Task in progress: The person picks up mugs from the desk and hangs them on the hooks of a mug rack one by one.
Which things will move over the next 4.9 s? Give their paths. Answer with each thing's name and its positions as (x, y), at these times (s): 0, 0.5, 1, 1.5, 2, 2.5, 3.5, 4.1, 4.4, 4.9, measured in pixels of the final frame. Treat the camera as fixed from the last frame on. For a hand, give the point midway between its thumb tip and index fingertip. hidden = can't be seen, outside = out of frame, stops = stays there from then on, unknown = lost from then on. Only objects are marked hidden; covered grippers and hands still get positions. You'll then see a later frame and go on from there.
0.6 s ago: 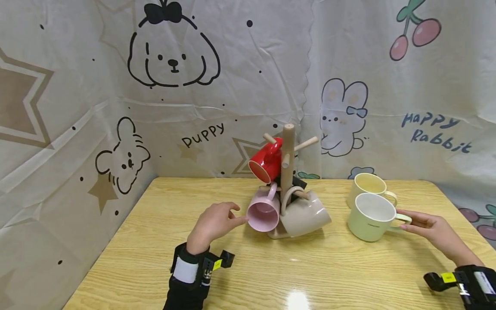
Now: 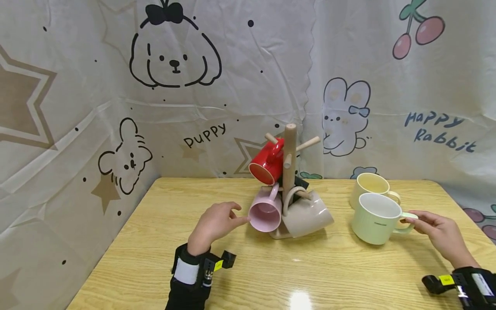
light green ribbed mug: (377, 219) (364, 212) (314, 226) (277, 237) (272, 232) (274, 232) (268, 214) (269, 195) (273, 192) (276, 189)
left hand: (240, 212) (247, 212) (252, 216) (248, 202) (263, 200) (274, 208) (257, 194) (253, 181) (256, 179) (259, 178)
right hand: (397, 213) (385, 206) (341, 212) (304, 216) (299, 215) (300, 213) (346, 197) (343, 197) stops

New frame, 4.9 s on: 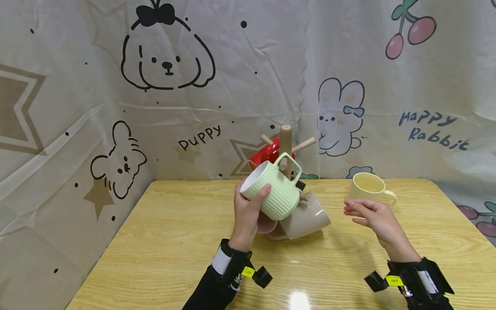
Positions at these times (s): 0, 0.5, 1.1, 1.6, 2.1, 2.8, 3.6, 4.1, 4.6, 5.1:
light green ribbed mug: (271, 191) (274, 190) (274, 190) (274, 190) (274, 190) (274, 190) (273, 189) (266, 182) (264, 178) (264, 178)
wooden mug rack with hanging mugs: (285, 171) (285, 171) (285, 171) (285, 171) (285, 171) (285, 171) (285, 172) (287, 175) (288, 181) (289, 181)
left hand: (254, 180) (255, 181) (231, 179) (212, 190) (223, 203) (225, 205) (225, 207) stops
right hand: (337, 200) (336, 201) (339, 199) (341, 199) (338, 187) (276, 135) (275, 137) stops

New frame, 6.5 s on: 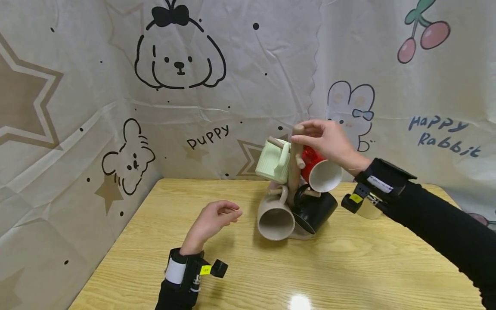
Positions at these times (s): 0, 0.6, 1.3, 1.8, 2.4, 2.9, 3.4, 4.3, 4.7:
pale yellow mug: (371, 211) (371, 211) (371, 211) (378, 197) (392, 195) (398, 208) (326, 247) (299, 258) (302, 262)
left hand: (235, 208) (237, 208) (238, 210) (239, 211) (239, 211) (241, 212) (248, 216) (283, 230) (294, 240)
right hand: (290, 133) (342, 195) (391, 196) (385, 200) (400, 199) (412, 209) (345, 230) (314, 240) (315, 241)

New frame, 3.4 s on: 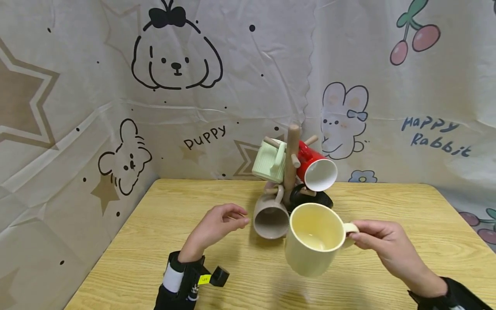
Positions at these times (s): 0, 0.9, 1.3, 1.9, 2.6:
pale yellow mug: (314, 239) (290, 253) (294, 257) (283, 204) (284, 185)
left hand: (244, 215) (279, 229) (290, 238) (270, 189) (270, 174)
right hand: (339, 228) (309, 238) (310, 239) (344, 220) (345, 222)

